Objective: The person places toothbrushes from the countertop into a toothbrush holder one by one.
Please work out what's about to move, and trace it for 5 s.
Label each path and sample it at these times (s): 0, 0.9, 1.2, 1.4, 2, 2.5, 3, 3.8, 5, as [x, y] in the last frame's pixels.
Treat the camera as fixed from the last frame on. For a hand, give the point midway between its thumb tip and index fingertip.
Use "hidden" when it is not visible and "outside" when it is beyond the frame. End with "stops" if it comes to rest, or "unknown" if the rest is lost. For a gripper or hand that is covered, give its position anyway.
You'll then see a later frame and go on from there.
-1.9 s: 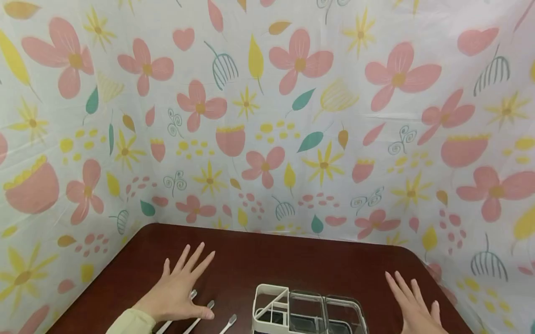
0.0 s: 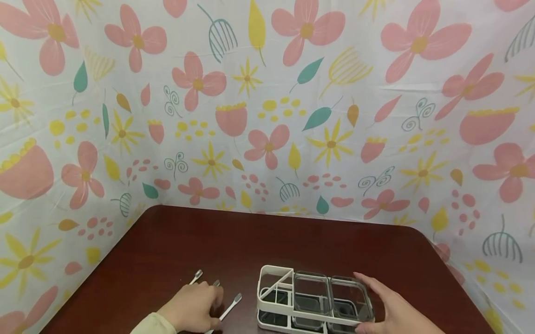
white toothbrush: [220, 319] [220, 319] [220, 320] [220, 319] [217, 309] [214, 294] [217, 280] [229, 257] [263, 255]
left hand: [228, 318] [225, 323] [224, 323] [224, 323] [227, 310] [228, 287] [228, 272] [235, 247] [268, 242]

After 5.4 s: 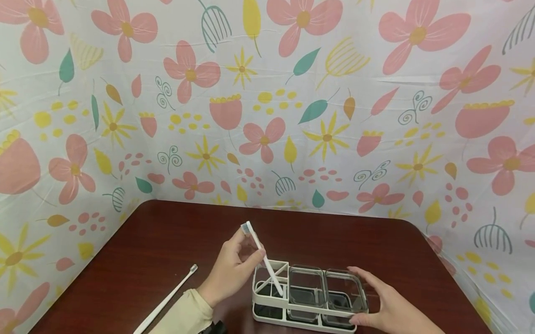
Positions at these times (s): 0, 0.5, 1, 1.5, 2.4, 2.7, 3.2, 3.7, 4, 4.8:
white toothbrush: [266, 261] [270, 269] [273, 275] [274, 280] [275, 283] stops
left hand: [272, 247] [277, 260] [280, 268] [281, 273] [281, 276] [281, 276] [283, 268] [270, 258] [258, 256] [223, 263]

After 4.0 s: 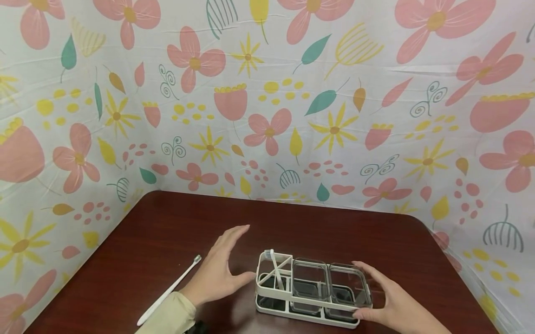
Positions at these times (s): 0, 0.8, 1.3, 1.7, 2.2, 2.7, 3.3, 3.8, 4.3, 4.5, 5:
white toothbrush: [193, 294] [193, 294] [193, 294] [193, 294] [188, 293] [189, 291] [191, 292] [191, 290] [190, 281] [190, 279] [194, 268]
left hand: [262, 250] [227, 256] [214, 274] [209, 283] [205, 288] [203, 290] [205, 293] [207, 287] [209, 276] [209, 272] [210, 260]

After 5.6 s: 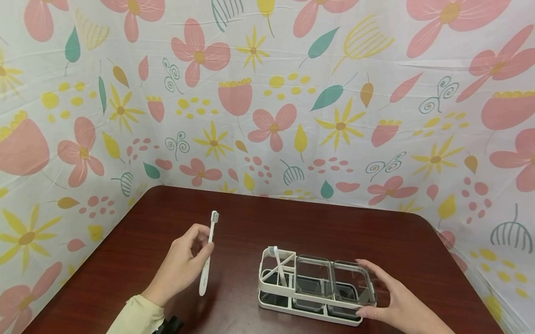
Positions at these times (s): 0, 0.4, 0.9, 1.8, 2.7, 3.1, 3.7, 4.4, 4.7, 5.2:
white toothbrush: [209, 252] [213, 245] [225, 241] [256, 251] [272, 262] [275, 266] [280, 270] stops
left hand: [220, 242] [223, 236] [229, 230] [260, 244] [279, 254] [282, 258] [288, 266] [289, 272] stops

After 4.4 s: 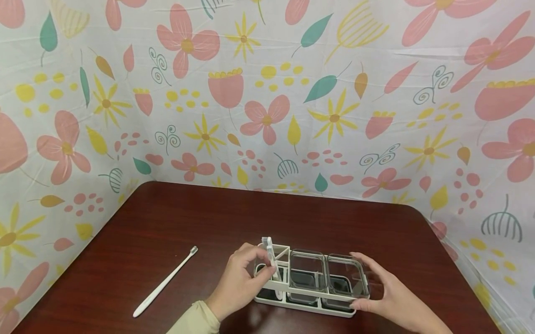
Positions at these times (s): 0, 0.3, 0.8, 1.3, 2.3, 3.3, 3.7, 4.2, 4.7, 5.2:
white toothbrush: [166, 281] [166, 281] [166, 281] [166, 281] [166, 281] [166, 281] [166, 281] [166, 281] [180, 264] [180, 265]
left hand: [283, 268] [282, 268] [282, 267] [276, 260] [238, 234] [203, 246] [199, 256] [193, 262] [190, 265] [190, 266]

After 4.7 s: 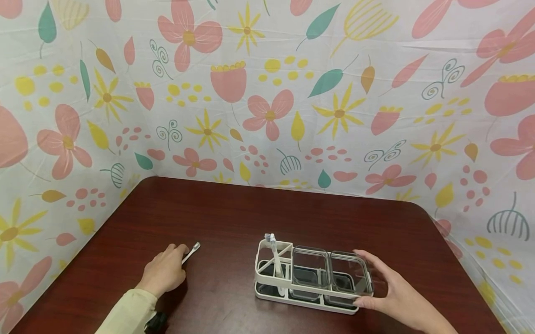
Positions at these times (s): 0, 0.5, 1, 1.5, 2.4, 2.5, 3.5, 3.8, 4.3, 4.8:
left hand: [192, 261] [192, 262] [192, 262] [192, 262] [194, 262] [194, 263] [195, 263] [196, 262] [199, 257] [207, 251]

